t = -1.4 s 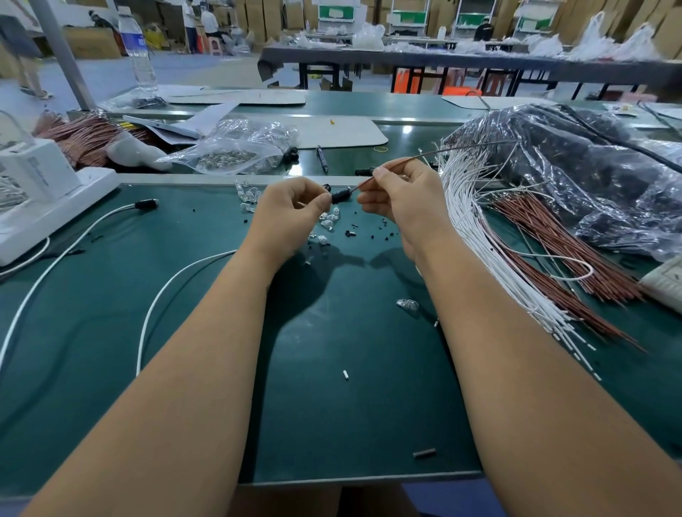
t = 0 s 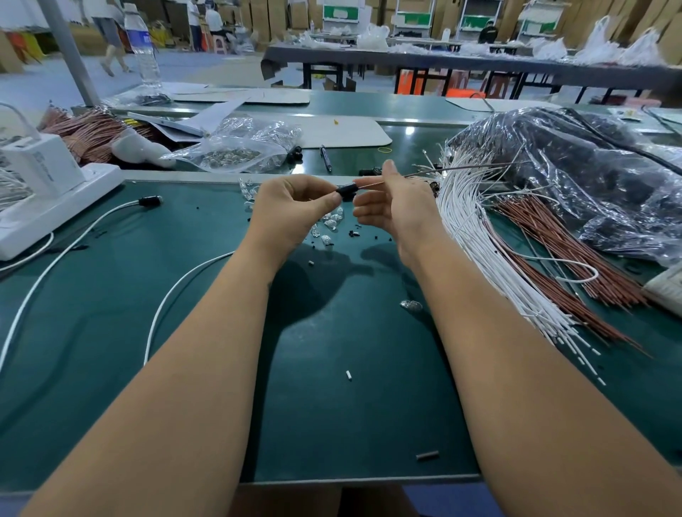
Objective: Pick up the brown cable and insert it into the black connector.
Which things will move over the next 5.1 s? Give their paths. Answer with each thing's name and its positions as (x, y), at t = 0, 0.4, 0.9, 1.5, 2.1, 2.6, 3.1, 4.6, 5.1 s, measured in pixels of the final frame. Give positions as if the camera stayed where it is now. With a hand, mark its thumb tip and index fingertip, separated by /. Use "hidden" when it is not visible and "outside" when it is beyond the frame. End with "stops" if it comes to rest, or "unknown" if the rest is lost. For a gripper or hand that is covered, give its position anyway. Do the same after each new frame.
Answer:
thin brown cable: (410, 176) (381, 184) (336, 195) (330, 191) (360, 184) (217, 261) (215, 262) (196, 273) (197, 273)
small black connector: (346, 192) (343, 199) hidden hidden (349, 190) (352, 185) (343, 193) (340, 208) (342, 207)
thin white cable: (177, 282) (170, 275) (322, 201) (183, 280) (178, 282) (183, 275) (179, 278) (168, 278) (169, 278)
left hand: (339, 200)/(338, 195) (333, 205)/(336, 201) (298, 209)/(294, 217) (333, 195)/(337, 199) (338, 197)/(338, 200) (338, 190)/(338, 196) (332, 196)/(334, 202) (327, 213)/(334, 221) (333, 213)/(336, 223)
right hand: (384, 163)/(353, 190) (365, 182)/(357, 193) (377, 177)/(379, 179) (346, 187)/(347, 185) (366, 181)/(363, 184) (363, 180)/(366, 186) (347, 186)/(352, 194) (356, 196)/(356, 201) (356, 196)/(357, 198)

